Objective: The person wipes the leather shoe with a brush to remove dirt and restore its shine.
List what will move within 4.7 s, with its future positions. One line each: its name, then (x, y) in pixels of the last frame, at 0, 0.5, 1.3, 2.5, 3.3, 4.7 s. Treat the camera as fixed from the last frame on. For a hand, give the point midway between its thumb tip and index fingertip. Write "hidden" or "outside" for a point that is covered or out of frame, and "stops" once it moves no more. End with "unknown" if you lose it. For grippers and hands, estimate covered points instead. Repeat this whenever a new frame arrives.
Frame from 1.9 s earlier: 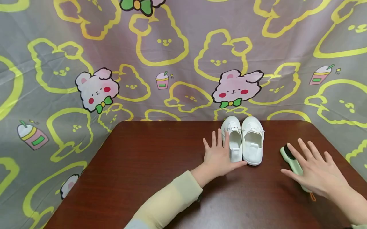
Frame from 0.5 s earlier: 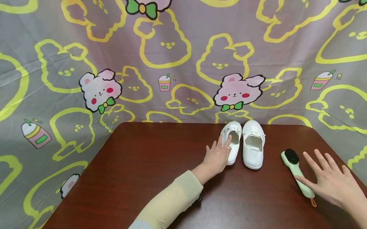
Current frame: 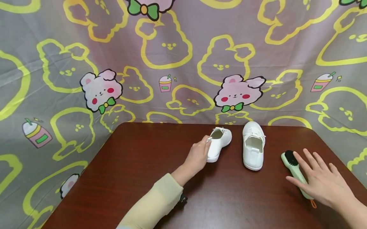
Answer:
white leather shoe: (218, 142) (206, 146) (205, 168) (202, 163) stops
light green shoe brush: (296, 172) (296, 172) (296, 172) (296, 172) (296, 170) (273, 143)
left hand: (212, 141) (191, 143) (180, 156) (173, 151) (174, 149) (176, 146)
right hand: (291, 164) (278, 164) (279, 166) (300, 170) (304, 176) (283, 150)

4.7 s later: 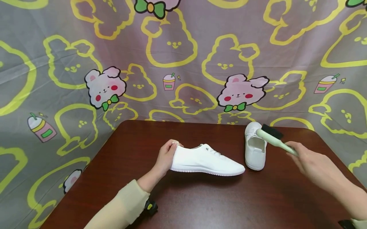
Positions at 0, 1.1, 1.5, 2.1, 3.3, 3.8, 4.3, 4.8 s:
white leather shoe: (205, 161) (201, 161) (204, 167) (202, 155) (202, 155) (202, 154) (200, 169) (204, 162)
light green shoe brush: (278, 142) (226, 153) (209, 157) (188, 169) (188, 171) (185, 173) (194, 158) (207, 149)
right hand: (286, 150) (231, 158) (213, 161) (192, 171) (192, 170) (190, 173) (198, 160) (208, 154)

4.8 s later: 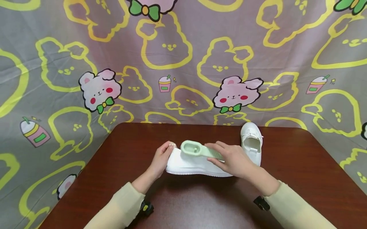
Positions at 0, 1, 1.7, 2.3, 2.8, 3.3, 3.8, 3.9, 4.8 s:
white leather shoe: (200, 163) (199, 155) (198, 152) (199, 153) (199, 154) (201, 161) (197, 158) (199, 160) (202, 160)
light green shoe brush: (203, 151) (205, 166) (209, 163) (210, 166) (212, 167) (228, 152) (223, 166) (227, 158) (236, 156)
right hand: (205, 155) (208, 167) (213, 164) (214, 166) (217, 167) (230, 156) (227, 168) (231, 162) (240, 161)

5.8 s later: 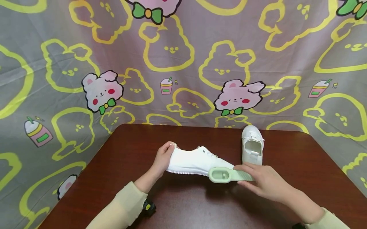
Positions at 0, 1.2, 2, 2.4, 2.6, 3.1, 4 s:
light green shoe brush: (231, 175) (243, 160) (242, 171) (250, 169) (254, 167) (254, 174) (255, 170)
right hand: (237, 177) (247, 166) (247, 177) (254, 176) (257, 174) (257, 179) (258, 176)

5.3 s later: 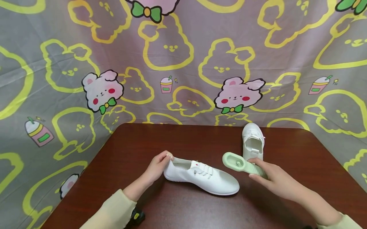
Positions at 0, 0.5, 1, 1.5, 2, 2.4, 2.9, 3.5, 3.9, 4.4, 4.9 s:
light green shoe brush: (244, 165) (237, 174) (241, 169) (233, 177) (236, 185) (243, 181) (250, 173) (254, 175) (251, 186) (254, 190) (246, 177)
right hand: (247, 171) (241, 179) (241, 174) (235, 179) (240, 186) (246, 184) (250, 177) (255, 179) (255, 188) (258, 192) (250, 181)

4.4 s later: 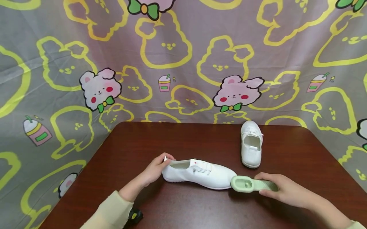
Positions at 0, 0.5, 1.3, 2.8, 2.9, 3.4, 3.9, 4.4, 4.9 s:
light green shoe brush: (253, 185) (245, 173) (237, 167) (244, 165) (244, 165) (246, 166) (247, 167) (249, 165) (251, 165)
right hand: (257, 187) (249, 176) (239, 171) (248, 168) (248, 168) (250, 170) (251, 170) (254, 170) (256, 169)

